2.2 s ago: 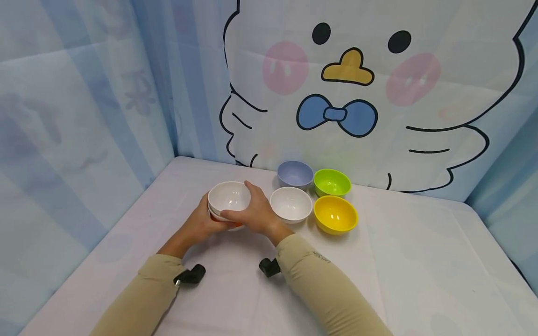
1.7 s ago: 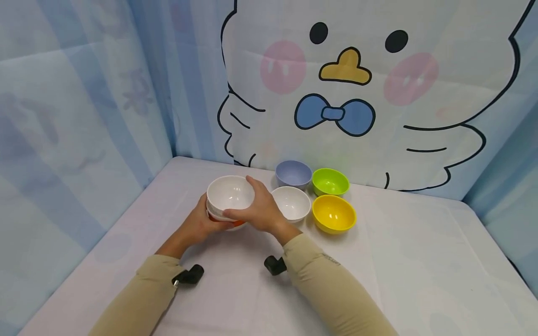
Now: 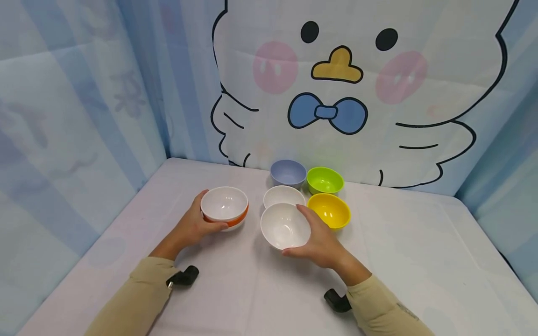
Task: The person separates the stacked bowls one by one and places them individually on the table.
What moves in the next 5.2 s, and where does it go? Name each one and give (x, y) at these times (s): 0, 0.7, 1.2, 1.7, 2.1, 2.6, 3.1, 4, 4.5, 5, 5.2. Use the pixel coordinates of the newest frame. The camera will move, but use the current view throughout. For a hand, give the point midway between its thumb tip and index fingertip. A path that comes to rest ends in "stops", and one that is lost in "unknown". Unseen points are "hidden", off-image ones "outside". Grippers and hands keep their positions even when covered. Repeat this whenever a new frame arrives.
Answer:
white bowl: (285, 228) (284, 240) (283, 244) (282, 243) stops
right hand: (290, 226) (289, 239) (288, 242) (287, 240) (287, 241) (287, 242) (281, 210) (229, 199) stops

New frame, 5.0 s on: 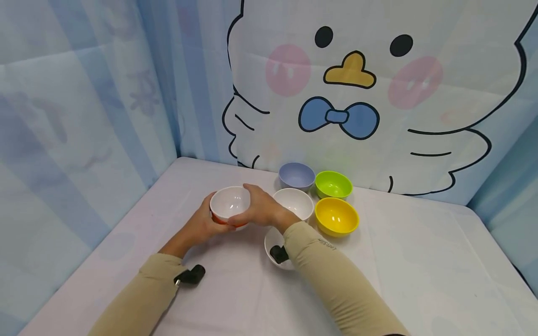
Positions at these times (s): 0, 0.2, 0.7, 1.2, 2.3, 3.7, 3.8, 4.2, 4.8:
white bowl: (231, 203) (232, 202) (243, 196) (287, 203) (346, 244) (341, 256) stops
right hand: (238, 201) (239, 199) (251, 194) (291, 203) (348, 243) (344, 256) (345, 256) (345, 251) (299, 210)

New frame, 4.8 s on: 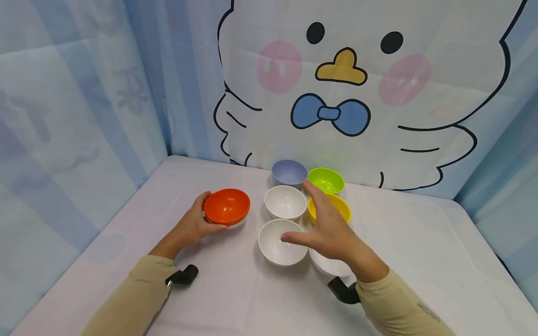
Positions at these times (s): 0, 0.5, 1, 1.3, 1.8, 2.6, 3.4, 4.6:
orange bowl: (227, 207) (227, 207) (227, 207) (226, 206) (224, 206) (226, 199) (271, 184) (373, 213)
right hand: (293, 207) (244, 191) (233, 195) (234, 200) (230, 204) (234, 196) (276, 182) (373, 212)

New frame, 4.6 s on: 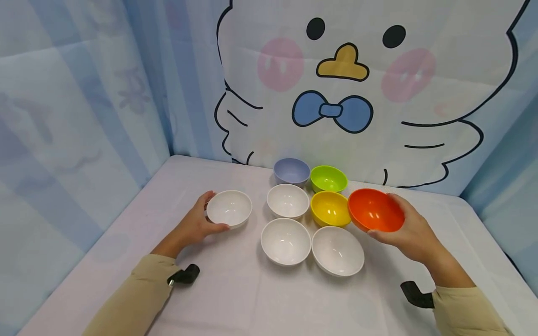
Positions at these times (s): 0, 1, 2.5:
orange bowl: (376, 211) (386, 238) (379, 235)
right hand: (376, 210) (388, 237) (381, 234)

